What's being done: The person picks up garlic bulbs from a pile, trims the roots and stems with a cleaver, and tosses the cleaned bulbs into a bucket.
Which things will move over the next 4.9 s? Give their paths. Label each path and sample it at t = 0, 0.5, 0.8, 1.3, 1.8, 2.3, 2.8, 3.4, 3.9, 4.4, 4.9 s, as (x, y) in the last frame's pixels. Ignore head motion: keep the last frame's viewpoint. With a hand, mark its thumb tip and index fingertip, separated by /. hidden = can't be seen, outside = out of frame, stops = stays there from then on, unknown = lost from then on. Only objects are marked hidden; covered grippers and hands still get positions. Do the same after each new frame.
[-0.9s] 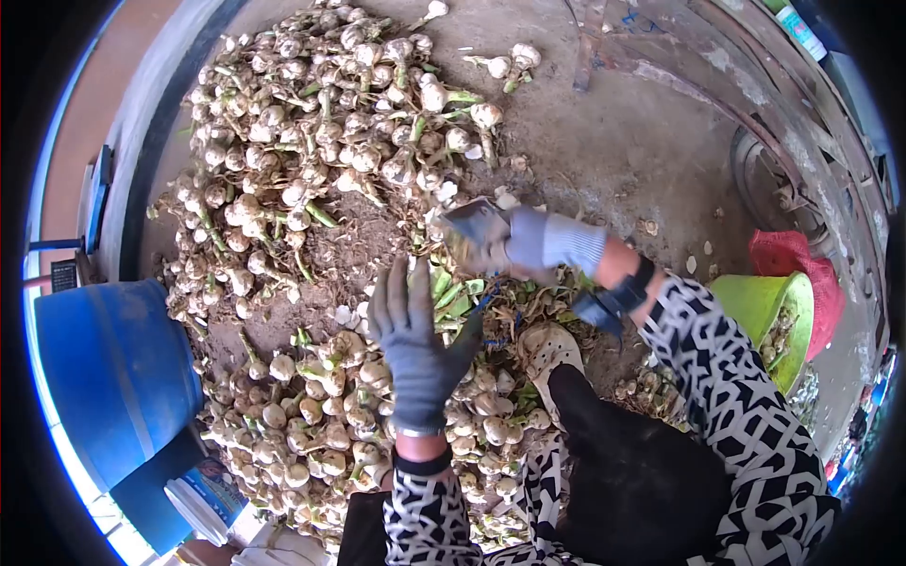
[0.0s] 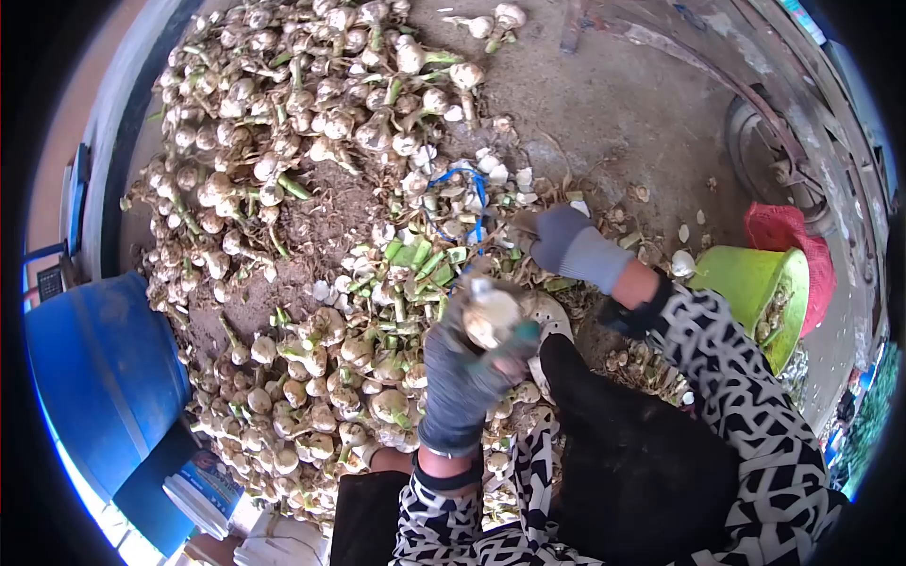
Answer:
metal cleaver: (521, 229) (512, 279) (445, 161) (413, 308) (433, 306) (490, 223) (493, 250) (447, 223) (439, 322) (481, 253) (477, 240)
garlic bulb: (490, 318) (485, 352) (432, 388) hidden hidden hidden hidden hidden hidden hidden hidden
garlic bulb: hidden hidden (439, 177) (401, 268) (404, 289) (448, 305) (428, 396) hidden hidden hidden hidden
garlic bulb: hidden hidden hidden (428, 136) (428, 136) (428, 136) (428, 136) (417, 278) (420, 299) (456, 321) hidden
left hand: (526, 333)/(496, 284) (496, 359)/(486, 308) (433, 404)/(416, 363) (406, 293)/(402, 272) (430, 317)/(403, 273) (477, 337)/(431, 274) (443, 397)/(436, 373) (427, 299)/(377, 245) (445, 321)/(412, 290) (488, 344)/(439, 288) (411, 406)/(399, 392)
right hand: (518, 252)/(521, 241) (517, 294)/(510, 286) (442, 184)/(444, 171) (418, 287)/(417, 286) (461, 289)/(446, 268) (477, 265)/(477, 264) (486, 251)/(496, 250) (436, 286)/(426, 289) (469, 303)/(455, 276) (481, 298)/(489, 301) (466, 134)/(471, 129)

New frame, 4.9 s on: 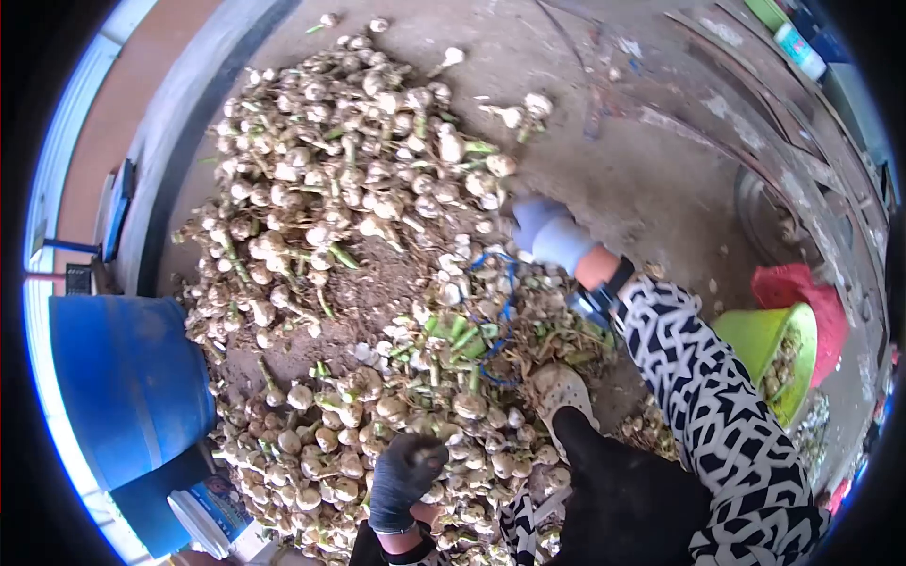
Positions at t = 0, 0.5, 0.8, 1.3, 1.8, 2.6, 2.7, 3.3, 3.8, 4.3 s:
metal cleaver: (508, 321) (505, 310) (476, 379) (529, 315) (519, 326) (465, 311) (456, 378) (489, 435) (524, 363) (541, 366)
garlic bulb: (480, 184) (451, 332) (448, 354) (493, 391) (481, 398) hidden hidden hidden hidden hidden
garlic bulb: (500, 166) (500, 166) (500, 166) (500, 166) (500, 166) (441, 283) (431, 347) (458, 415) (490, 428) (497, 454)
left hand: (442, 455)/(432, 444) (436, 345)/(437, 318) (472, 370)/(432, 338) (521, 398)/(472, 367) (507, 414)/(485, 381) (413, 358)/(426, 341) (449, 371)/(453, 347) (496, 436)/(467, 394) (526, 450)/(479, 404) (485, 440)/(477, 413)
right hand: (501, 226)/(505, 220) (484, 354)/(482, 356) (501, 362)/(487, 347) (528, 321)/(524, 318) (517, 371)/(515, 368) (455, 302)/(452, 295) (465, 368)/(458, 369) (512, 412)/(493, 392) (525, 409)/(523, 412) (549, 370)/(538, 363)

